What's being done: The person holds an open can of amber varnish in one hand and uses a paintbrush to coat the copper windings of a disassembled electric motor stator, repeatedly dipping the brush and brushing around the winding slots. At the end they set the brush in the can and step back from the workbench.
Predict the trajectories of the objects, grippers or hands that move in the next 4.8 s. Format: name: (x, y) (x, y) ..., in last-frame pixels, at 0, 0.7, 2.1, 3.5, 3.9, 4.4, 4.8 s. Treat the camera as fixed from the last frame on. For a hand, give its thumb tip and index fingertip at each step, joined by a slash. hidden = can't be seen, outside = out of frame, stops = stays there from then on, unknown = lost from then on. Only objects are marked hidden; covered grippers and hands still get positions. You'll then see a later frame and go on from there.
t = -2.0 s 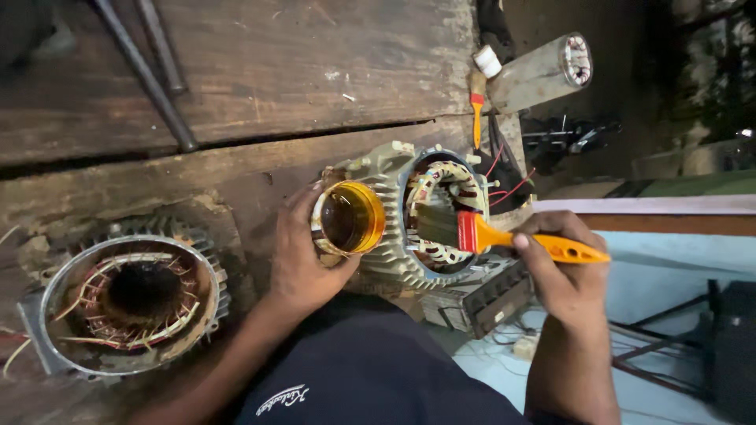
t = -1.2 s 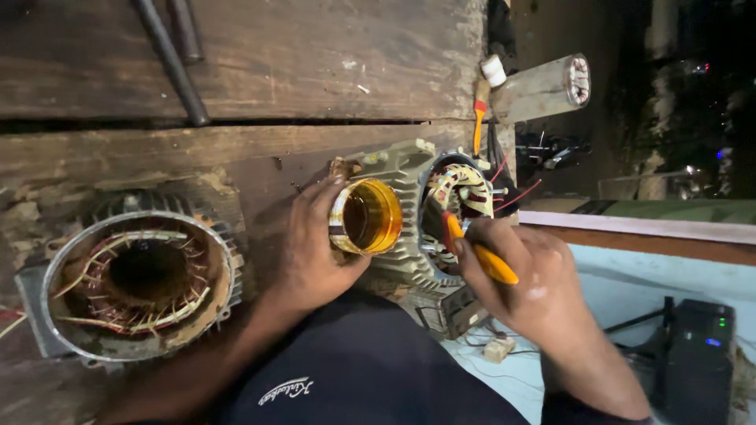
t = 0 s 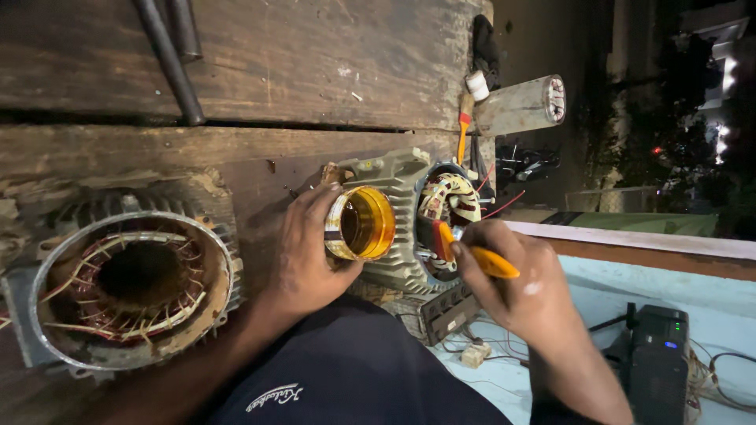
open can of amber varnish: (359, 224) (363, 227) (375, 243) (464, 325) (468, 323) (463, 313) (451, 307)
orange-handled paintbrush with dark bristles: (463, 248) (472, 218) (469, 308) (499, 303) (512, 272) (533, 247) (514, 229)
left hand: (367, 249)/(340, 173) (368, 251)/(345, 178) (373, 269)/(355, 212) (441, 333)/(479, 333) (446, 334)/(482, 329) (441, 328)/(473, 317) (431, 322)/(457, 313)
right hand: (460, 254)/(471, 237) (469, 213)/(475, 211) (464, 323)/(479, 316) (498, 309)/(497, 295) (526, 265)/(522, 254) (553, 240)/(552, 228) (536, 223)/(532, 212)

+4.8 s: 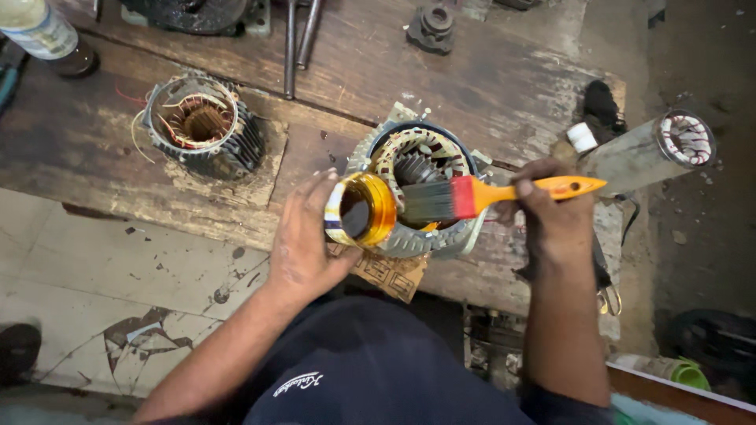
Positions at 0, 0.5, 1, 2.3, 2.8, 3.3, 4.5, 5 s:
open can of amber varnish: (359, 210) (327, 203) (322, 206) (325, 204) (326, 219) (336, 207) (356, 108) (354, 104)
orange-handled paintbrush with dark bristles: (496, 194) (479, 162) (456, 180) (474, 237) (476, 235) (507, 219) (514, 239) (451, 175)
left hand: (356, 245)/(331, 176) (333, 239)/(291, 172) (331, 243)/(287, 178) (333, 243)/(292, 172) (341, 256)/(297, 184) (350, 243)/(307, 170) (366, 141)/(339, 78) (366, 136)/(341, 73)
right hand: (521, 186)/(524, 179) (491, 151)/(492, 144) (454, 175)/(457, 165) (494, 260)/(487, 236) (481, 251)/(476, 233) (507, 224)/(512, 211) (507, 240)/(531, 238) (436, 180)/(461, 168)

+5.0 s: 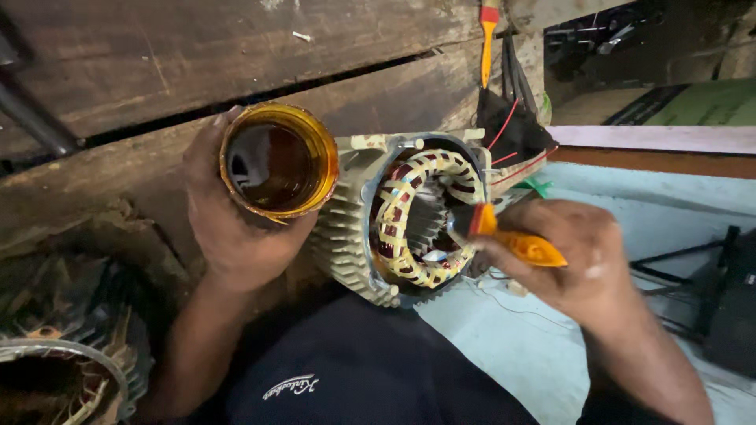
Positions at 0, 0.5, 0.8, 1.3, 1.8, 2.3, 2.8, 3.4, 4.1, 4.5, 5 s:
open can of amber varnish: (278, 162) (289, 180) (291, 233) (401, 322) (479, 339) (476, 330) (468, 327) (450, 304) (393, 319) (260, 328) (242, 284)
orange-handled paintbrush with dark bristles: (502, 237) (501, 241) (628, 209) (697, 289) (568, 328) (556, 300) (553, 232) (589, 230) (570, 153) (504, 192) (499, 207)
left hand: (320, 188)/(223, 129) (332, 203)/(229, 150) (331, 239)/(227, 218) (405, 314)/(372, 343) (460, 326)/(494, 376) (447, 326)/(495, 372) (445, 324)/(476, 370) (432, 314)/(447, 332) (403, 316)/(359, 352) (325, 302)/(204, 357) (309, 273)/(186, 287)
right hand: (482, 245)/(511, 223) (486, 269)/(511, 243) (673, 223)/(672, 207) (718, 301)/(727, 273) (563, 332)/(573, 325) (548, 311)/(567, 290) (567, 230)/(568, 213) (611, 226)/(615, 213) (617, 137)/(600, 121) (529, 192)/(515, 177) (509, 211)/(492, 198)

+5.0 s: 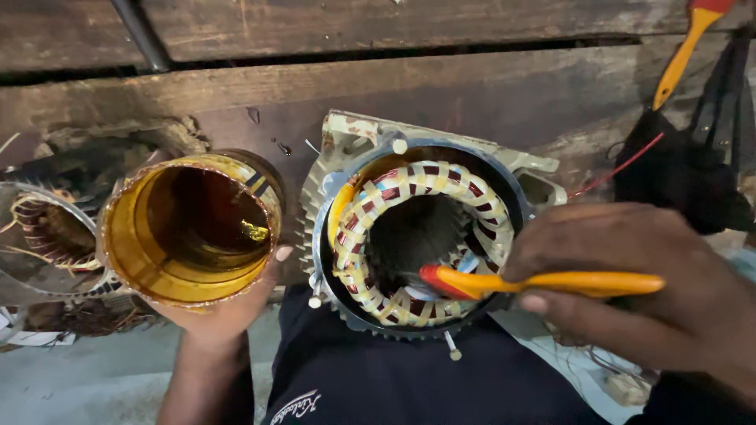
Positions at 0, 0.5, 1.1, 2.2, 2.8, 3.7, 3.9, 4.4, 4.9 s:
open can of amber varnish: (193, 229) (217, 236) (219, 238) (233, 209) (241, 210) (250, 232) (244, 246) (267, 347) outside
orange-handled paintbrush with dark bristles: (520, 283) (510, 273) (487, 261) (498, 295) (491, 270) (457, 280) (451, 271) outside (417, 421)
left hand: (280, 248)/(130, 209) (298, 264)/(149, 216) (302, 264)/(154, 213) (260, 268)/(185, 143) (285, 249)/(179, 148) (293, 267)/(178, 179) (290, 278)/(165, 197) (320, 352)/(151, 338) (343, 403)/outside
right hand: (531, 296)/(516, 266) (508, 291)/(489, 266) (521, 301)/(478, 276) (559, 362)/(508, 306) (515, 392)/(497, 312) (481, 409)/(459, 343) (481, 390)/(451, 324) outside (446, 421)/(448, 417)

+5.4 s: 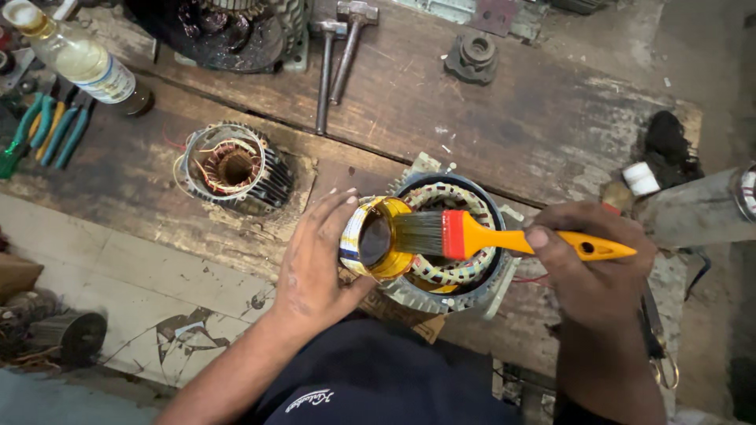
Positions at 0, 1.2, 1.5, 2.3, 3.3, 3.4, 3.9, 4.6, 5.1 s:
open can of amber varnish: (376, 238) (321, 217) (317, 220) (326, 223) (334, 229) (334, 221) (325, 192) (331, 188) (314, 182)
orange-handled paintbrush with dark bristles: (508, 240) (507, 242) (481, 244) (474, 255) (476, 254) (474, 258) (477, 265) (465, 268) (450, 263)
left hand: (375, 274)/(352, 200) (349, 252)/(298, 190) (347, 258)/(295, 195) (351, 258)/(301, 190) (352, 264)/(310, 195) (349, 257)/(313, 184) (331, 230)/(316, 152) (331, 227)/(321, 148) (322, 224)/(306, 146)
right hand: (542, 235)/(543, 231) (522, 256)/(523, 240) (485, 258)/(493, 242) (471, 268)/(487, 257) (468, 268)/(481, 266) (473, 264)/(487, 260) (475, 281)/(492, 277) (461, 281)/(478, 283) (439, 271)/(460, 277)

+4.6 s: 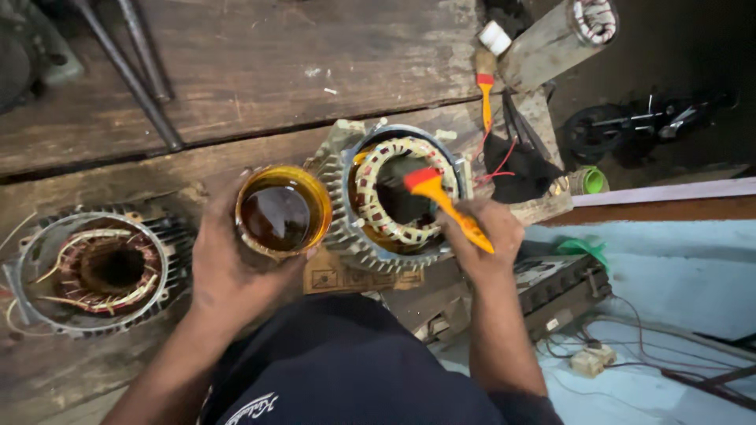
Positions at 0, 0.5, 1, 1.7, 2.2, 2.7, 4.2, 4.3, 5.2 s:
open can of amber varnish: (282, 213) (259, 218) (273, 227) (302, 255) (309, 267) (331, 270) (290, 252) (280, 243) (208, 250)
orange-handled paintbrush with dark bristles: (444, 203) (434, 207) (431, 208) (447, 198) (531, 220) (442, 281) (536, 256) (541, 257) (498, 224)
left hand: (308, 250)/(242, 176) (297, 254)/(220, 184) (300, 263)/(253, 192) (318, 292)/(268, 218) (320, 299)/(273, 230) (329, 300)/(303, 234) (309, 280)/(254, 222) (308, 270)/(245, 212) (281, 274)/(245, 229)
right hand: (447, 216)/(464, 210) (428, 220)/(451, 216) (428, 216)/(445, 208) (434, 200)/(454, 204) (559, 225)/(566, 221) (465, 283)/(475, 270) (579, 268)/(571, 264) (580, 270)/(573, 266) (528, 227)/(502, 217)

